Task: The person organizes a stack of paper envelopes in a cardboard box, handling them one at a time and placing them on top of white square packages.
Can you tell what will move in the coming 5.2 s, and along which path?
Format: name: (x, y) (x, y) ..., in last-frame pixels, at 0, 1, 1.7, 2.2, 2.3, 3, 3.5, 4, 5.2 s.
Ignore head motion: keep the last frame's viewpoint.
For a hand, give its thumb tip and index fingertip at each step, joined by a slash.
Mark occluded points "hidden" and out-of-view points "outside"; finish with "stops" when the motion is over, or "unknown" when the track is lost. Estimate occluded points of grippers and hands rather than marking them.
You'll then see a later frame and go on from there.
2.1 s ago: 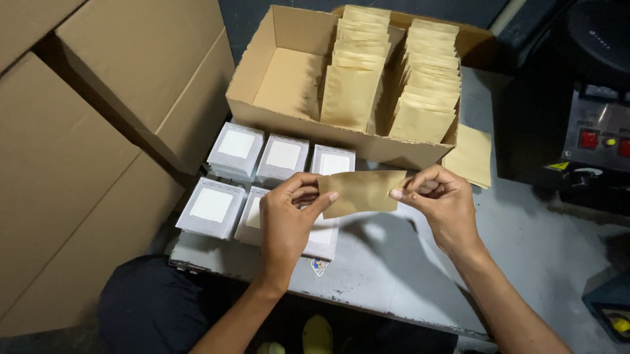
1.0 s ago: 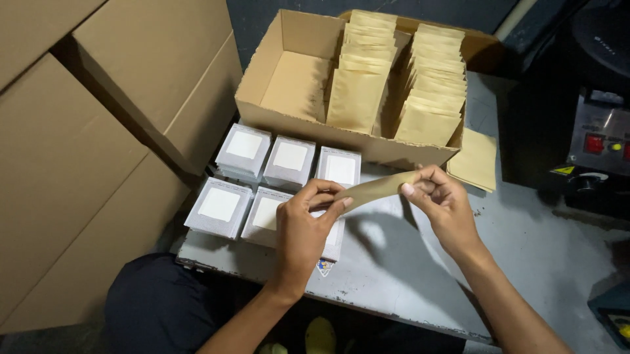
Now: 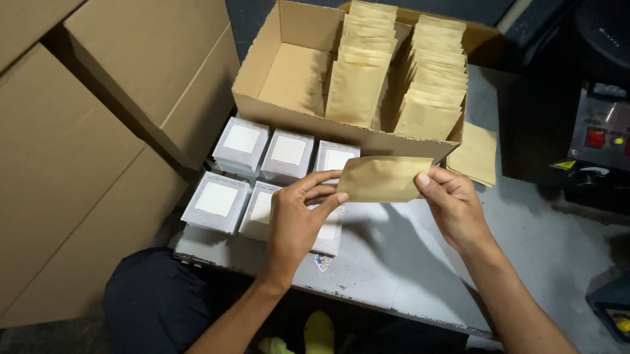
tan paper envelope: (384, 179) (346, 190) (281, 166) (257, 152) (238, 148) (211, 145) (271, 157) (270, 158) (286, 170)
white square packet: (328, 232) (328, 232) (328, 232) (328, 232) (310, 229) (338, 205) (363, 172) (346, 168) (336, 172)
left hand: (347, 198)/(344, 173) (356, 209)/(307, 149) (284, 177)/(247, 125) (252, 162)/(225, 118) (230, 157)/(205, 114) (197, 154)/(177, 114) (244, 148)/(245, 136) (263, 146)/(243, 136) (290, 171)/(252, 150)
right hand: (423, 176)/(403, 170) (360, 236)/(355, 203) (318, 270)/(314, 226) (318, 257)/(313, 229) (320, 252)/(312, 230) (361, 205)/(359, 194) (367, 178)/(368, 159) (334, 173)/(350, 168) (337, 180)/(343, 176)

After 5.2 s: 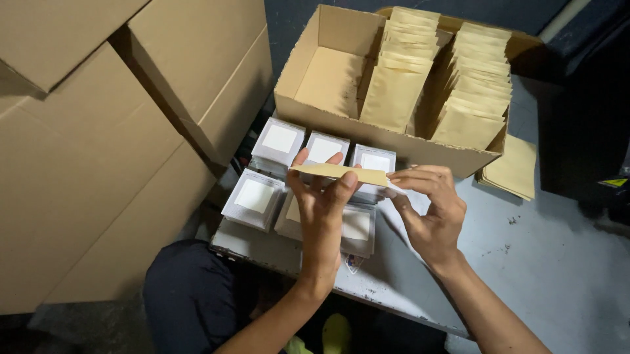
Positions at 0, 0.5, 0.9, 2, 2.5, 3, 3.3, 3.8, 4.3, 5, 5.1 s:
tan paper envelope: (341, 174) (358, 181) (422, 181) (411, 77) (394, 97) (401, 98) stops
tan paper envelope: (512, 166) (512, 166) (512, 166) (512, 166) (512, 166) (512, 166) (512, 166) (512, 166) (517, 156) (415, 187) (408, 186)
left hand: (351, 176)/(303, 153) (372, 184)/(319, 157) (371, 184)/(385, 177) (387, 65)/(386, 59) (364, 89)/(369, 87) (367, 83)/(362, 63) (363, 137)/(362, 117) (377, 179)/(375, 152) (402, 203)/(399, 174) (396, 184)/(389, 180) (391, 183)/(384, 183)
right hand: (386, 187)/(394, 183) (383, 197)/(389, 183) (423, 189)/(430, 175) (448, 71)/(454, 57) (431, 90)/(427, 78) (477, 81)/(484, 64) (540, 146)/(543, 135) (513, 191)/(511, 174) (515, 190)/(518, 181) (446, 194)/(462, 149) (441, 190)/(450, 162)

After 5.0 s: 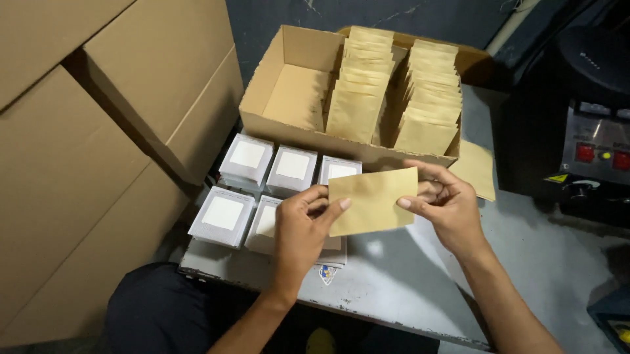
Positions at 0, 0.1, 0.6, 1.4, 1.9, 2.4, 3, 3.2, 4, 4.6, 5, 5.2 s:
tan paper envelope: (373, 201) (366, 201) (361, 199) (390, 199) (380, 202) (367, 192) (371, 195) (367, 194) (369, 187) (372, 200) (369, 209) (368, 209)
left hand: (348, 202)/(343, 198) (344, 201)/(339, 201) (343, 210)/(324, 171) (364, 223)/(360, 222) (347, 203)/(331, 175) (332, 195)/(331, 194) (332, 200)/(331, 199) (332, 199)/(331, 198) (333, 209)/(324, 196) (333, 210)/(324, 199) (329, 200)/(331, 205) (326, 202)/(328, 198)
right hand: (401, 205)/(411, 162) (396, 202)/(403, 175) (426, 188)/(416, 181) (386, 221)/(388, 195) (421, 187)/(403, 170) (397, 195)/(409, 173) (394, 201)/(408, 189) (394, 202)/(405, 183) (398, 200)/(392, 190) (407, 204)/(390, 193) (405, 203)/(379, 199) (410, 200)/(387, 194)

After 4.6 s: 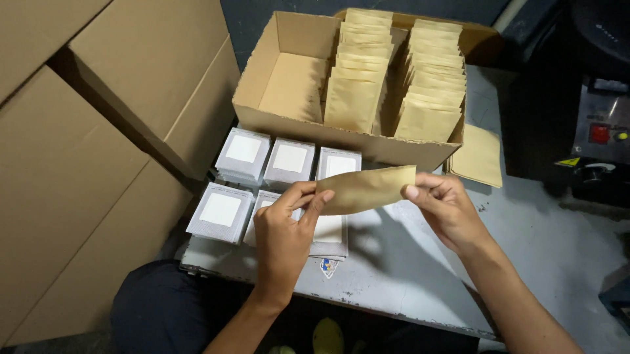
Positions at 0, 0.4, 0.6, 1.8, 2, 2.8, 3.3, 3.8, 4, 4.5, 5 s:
tan paper envelope: (365, 190) (367, 196) (369, 193) (331, 203) (320, 199) (264, 180) (254, 181) (290, 190) (294, 194) (303, 196) (305, 197)
white square packet: (329, 232) (329, 232) (329, 232) (329, 232) (329, 232) (329, 232) (350, 212) (400, 195) (391, 209) (395, 207) (386, 214)
left hand: (330, 198)/(321, 188) (325, 189)/(328, 194) (323, 191)/(325, 186) (369, 244)/(291, 158) (356, 230)/(272, 161) (292, 200)/(227, 150) (279, 194)/(217, 161) (310, 191)/(255, 170) (312, 194)/(264, 174) (322, 208)/(272, 171) (321, 206)/(273, 170)
right hand: (409, 192)/(392, 181) (407, 191)/(381, 187) (413, 188)/(389, 181) (354, 258)/(346, 227) (352, 251)/(355, 225) (334, 264)/(322, 252) (377, 204)/(371, 195) (391, 206)/(411, 197) (378, 219)/(404, 211) (378, 213)/(404, 207) (372, 216)/(388, 217)

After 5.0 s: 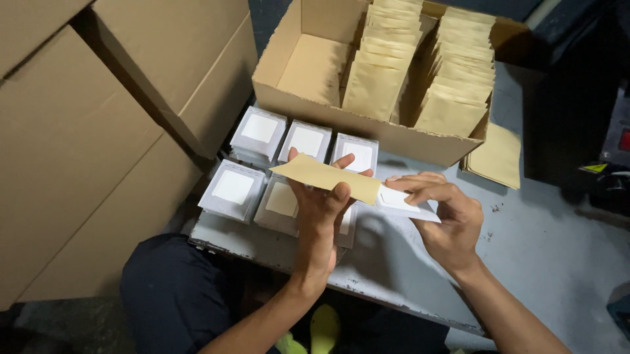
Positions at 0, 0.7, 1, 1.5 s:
tan paper envelope: (327, 178) (337, 186) (342, 188) (342, 190)
left hand: (347, 186)/(293, 150) (366, 202)/(297, 157) (370, 204)/(300, 159) (367, 209)/(307, 157)
right hand: (392, 203)/(410, 204) (393, 200)/(391, 193) (400, 200)/(408, 199) (392, 209)/(383, 201)

